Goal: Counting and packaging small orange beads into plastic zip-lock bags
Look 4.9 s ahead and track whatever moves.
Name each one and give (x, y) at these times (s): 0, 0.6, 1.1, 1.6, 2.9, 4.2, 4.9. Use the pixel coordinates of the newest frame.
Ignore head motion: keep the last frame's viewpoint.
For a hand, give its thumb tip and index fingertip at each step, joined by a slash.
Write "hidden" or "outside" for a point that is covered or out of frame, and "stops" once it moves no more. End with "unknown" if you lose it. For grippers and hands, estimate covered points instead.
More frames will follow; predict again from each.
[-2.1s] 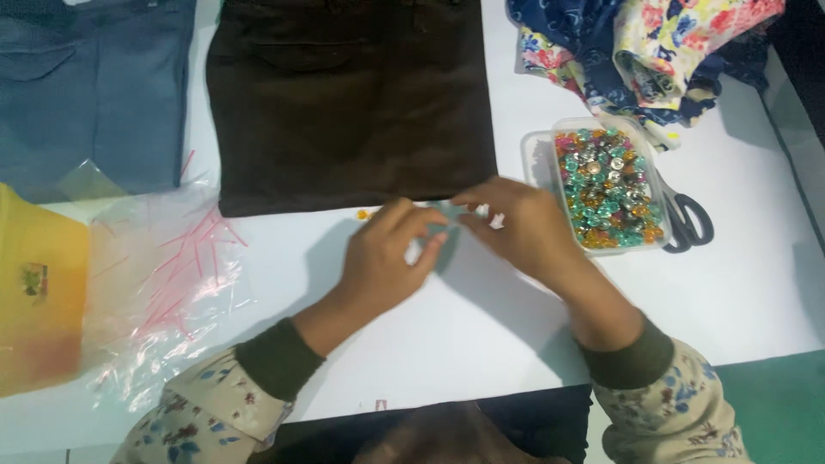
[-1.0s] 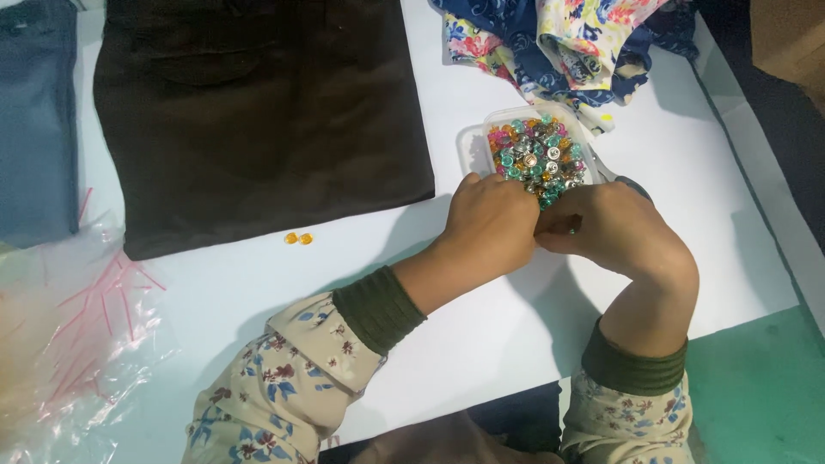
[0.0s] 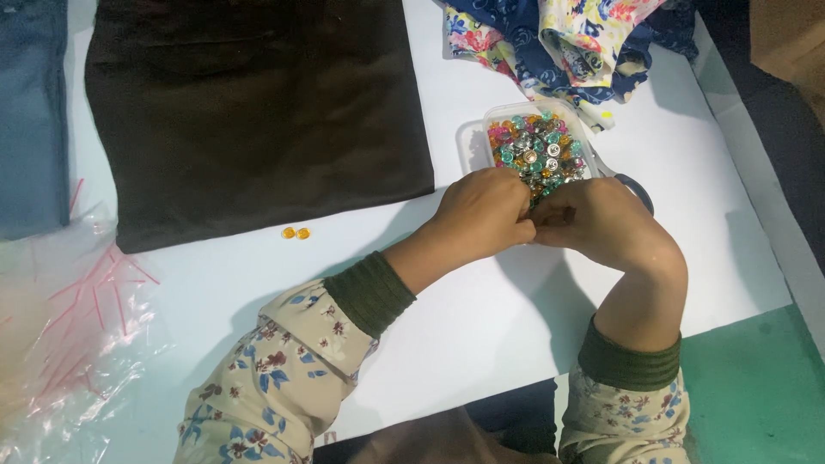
orange bead: hidden hidden hidden (282, 255) (293, 243) stops
orange bead: hidden hidden hidden (329, 254) (305, 243) stops
left hand: (520, 227)/(503, 225) (508, 211)/(513, 214) (433, 249)/(443, 243) (280, 264)/(269, 252) (376, 279)/(380, 277) (552, 233)/(534, 242) (366, 267)/(359, 255)
right hand: (529, 236)/(538, 229) (531, 239)/(531, 236) (533, 220)/(530, 216) (323, 265)/(325, 253) (391, 232)/(386, 222) (562, 229)/(550, 222) (412, 247)/(406, 233)

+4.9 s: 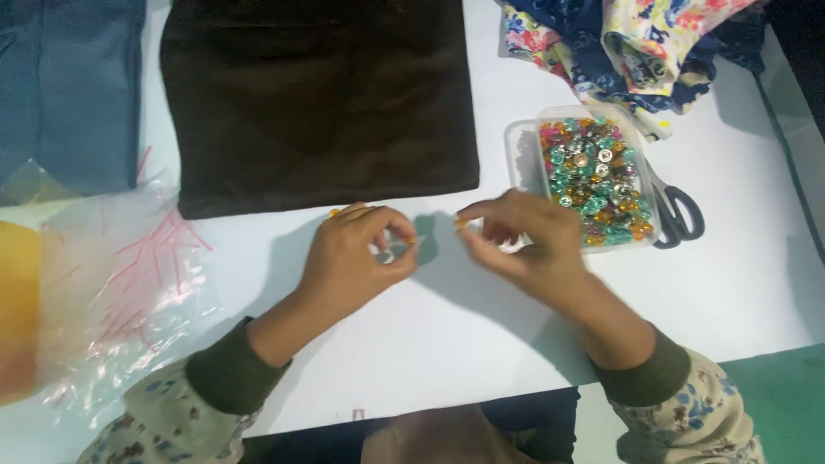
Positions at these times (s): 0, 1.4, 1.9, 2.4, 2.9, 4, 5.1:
orange bead: (412, 241) (337, 238) stops
orange bead: (459, 224) (348, 239) stops
orange bead: hidden hidden hidden hidden hidden (382, 238) (328, 245)
orange bead: hidden hidden hidden hidden hidden (464, 235) (334, 250)
left hand: (412, 249)/(408, 237) (323, 250)/(320, 243) (452, 281)/(465, 266) (590, 230)/(593, 240) (584, 225)/(589, 236) (373, 245)/(372, 242) (293, 268)/(289, 257)
right hand: (461, 234)/(458, 219) (359, 242)/(355, 239) (481, 240)/(477, 227) (625, 217)/(613, 211) (616, 225)/(604, 215) (465, 243)/(463, 231) (324, 271)/(316, 259)

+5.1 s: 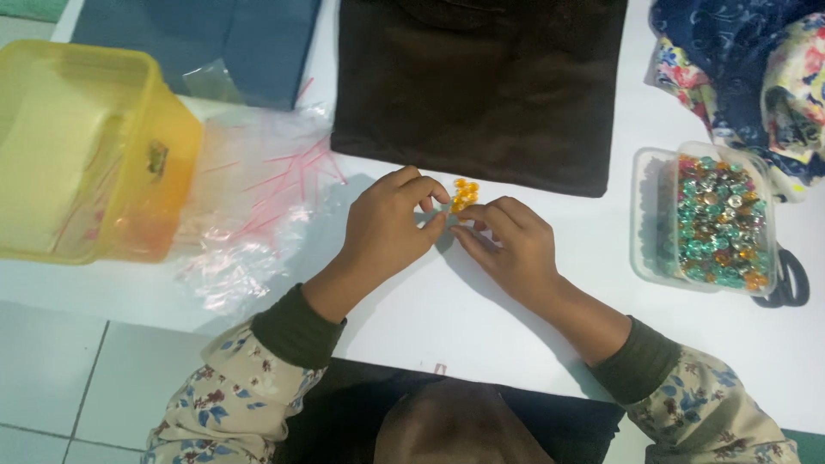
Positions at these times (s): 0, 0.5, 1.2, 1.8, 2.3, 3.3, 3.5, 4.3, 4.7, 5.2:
small clear zip-lock bag: hidden hidden (213, 285) (210, 283) (216, 243) (443, 177) (441, 185) (438, 196) (453, 196) (443, 188)
left hand: (438, 216)/(441, 204) (219, 287)/(214, 264) (204, 295)/(195, 292) (197, 292)/(185, 299) (199, 228)/(175, 236) (445, 163)/(444, 157) (442, 166)/(439, 164) (443, 176)/(440, 174) (440, 166)/(445, 162) (452, 186)/(435, 179)
right hand: (459, 228)/(460, 214) (305, 267)/(294, 262) (239, 284)/(224, 262) (243, 281)/(226, 261) (242, 259)/(243, 245) (444, 169)/(446, 141) (445, 164)/(445, 136) (451, 172)/(448, 139) (457, 163)/(451, 139) (451, 172)/(444, 153)

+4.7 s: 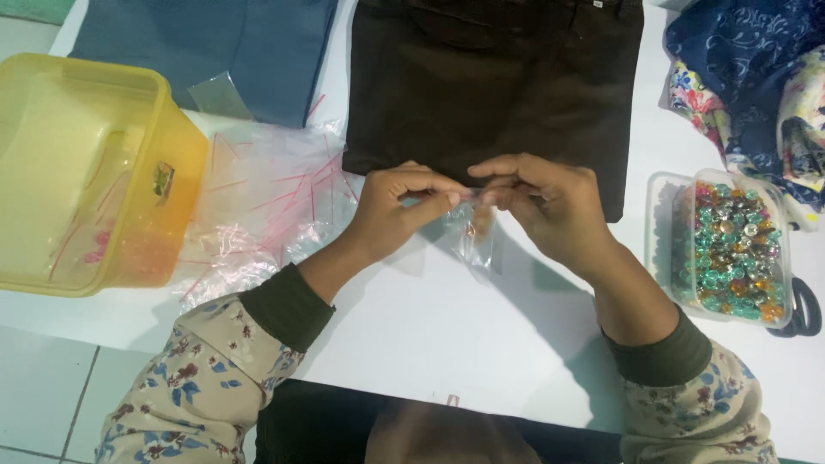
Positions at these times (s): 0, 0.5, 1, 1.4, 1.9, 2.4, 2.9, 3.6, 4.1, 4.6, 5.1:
small clear zip-lock bag: (474, 228) (464, 220) (460, 214) (465, 227) (460, 231) (461, 218) (451, 226) (457, 226) (431, 179) (434, 200) (442, 206)
left hand: (460, 196)/(466, 193) (473, 217)/(454, 209) (469, 207)/(455, 203) (475, 221)/(462, 218) (474, 224)/(456, 221) (471, 239)/(462, 207) (468, 254)/(453, 216) (477, 267)/(488, 206) (454, 194)/(442, 160) (458, 193)/(443, 175) (461, 203)/(451, 184)
right hand: (480, 195)/(474, 170) (474, 206)/(469, 186) (480, 193)/(479, 188) (474, 208)/(475, 202) (475, 219)/(474, 213) (485, 220)/(486, 219) (467, 238)/(474, 232) (475, 240)/(469, 240) (483, 219)/(487, 212) (483, 246)/(489, 251) (480, 240)/(482, 234)

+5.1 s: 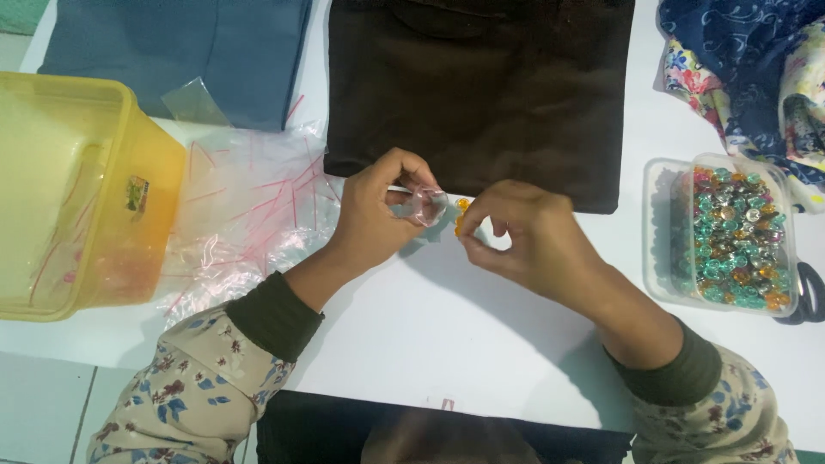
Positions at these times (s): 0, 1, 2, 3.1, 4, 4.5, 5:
small clear zip-lock bag: (424, 206) (436, 213) (432, 195) (434, 208) (443, 229) (446, 234) (452, 216)
orange bead: (459, 230) (441, 210) hidden hidden hidden hidden hidden
left hand: (444, 202)/(432, 183) (457, 240)/(461, 186) (454, 219)/(449, 169) (462, 222)/(461, 181) (459, 222)/(445, 199) (462, 234)/(452, 202) (462, 222)/(463, 192)
right hand: (463, 240)/(465, 235) (457, 236)/(458, 234) (470, 238)/(468, 229) (474, 213)/(468, 201) (464, 224)/(458, 219) (454, 240)/(449, 225) (466, 224)/(474, 199)

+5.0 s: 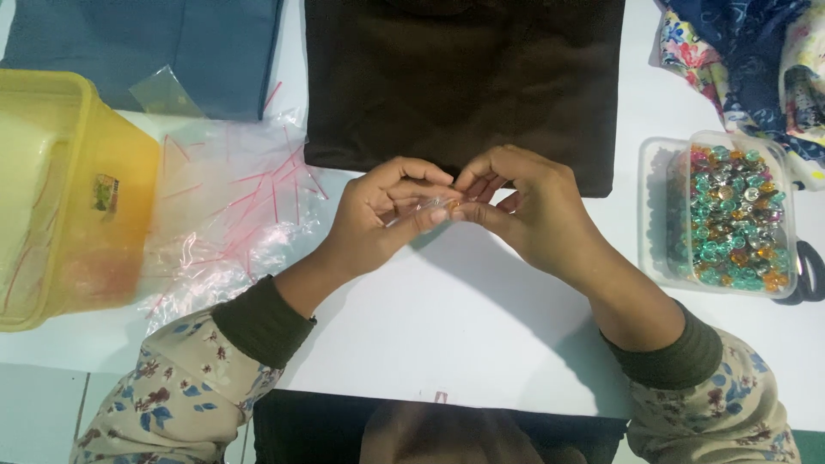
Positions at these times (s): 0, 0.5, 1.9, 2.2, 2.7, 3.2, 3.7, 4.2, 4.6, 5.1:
small clear zip-lock bag: (436, 206) (436, 199) (447, 217) (437, 196) (424, 185) (436, 193) (433, 190) (434, 190) (443, 201) (439, 197)
orange bead: hidden hidden hidden hidden hidden (471, 195) (464, 211) (470, 204) hidden hidden
orange bead: hidden hidden hidden hidden (452, 213) (448, 191) hidden hidden hidden hidden
left hand: (446, 213)/(447, 181) (448, 196)/(418, 180) (466, 226)/(455, 179) (443, 199)/(434, 161) (430, 190)/(422, 161) (447, 205)/(430, 181) (432, 199)/(428, 173) (433, 200)/(427, 171) (446, 214)/(429, 186) (446, 214)/(430, 181)
right hand: (451, 214)/(459, 188) (463, 199)/(462, 176) (448, 204)/(453, 199) (453, 187)/(445, 166) (455, 219)/(452, 208) (443, 197)/(448, 177) (475, 210)/(467, 203) (462, 208)/(470, 199) (454, 197)/(451, 172) (469, 206)/(474, 193)

